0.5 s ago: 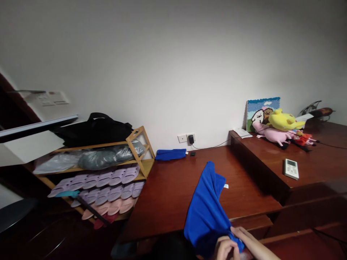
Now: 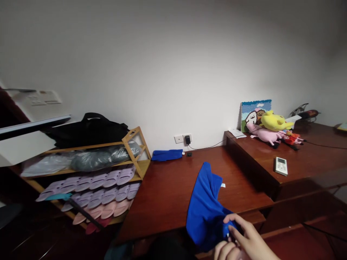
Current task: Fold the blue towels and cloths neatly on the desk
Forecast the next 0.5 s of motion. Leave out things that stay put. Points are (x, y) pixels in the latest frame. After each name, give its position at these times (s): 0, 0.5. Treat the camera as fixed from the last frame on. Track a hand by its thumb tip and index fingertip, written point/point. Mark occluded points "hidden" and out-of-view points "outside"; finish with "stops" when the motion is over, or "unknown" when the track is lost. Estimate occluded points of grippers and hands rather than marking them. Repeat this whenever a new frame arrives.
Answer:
blue towel with white tag: (207, 209) (212, 215)
right hand: (227, 224)/(224, 224) (230, 211)/(222, 216)

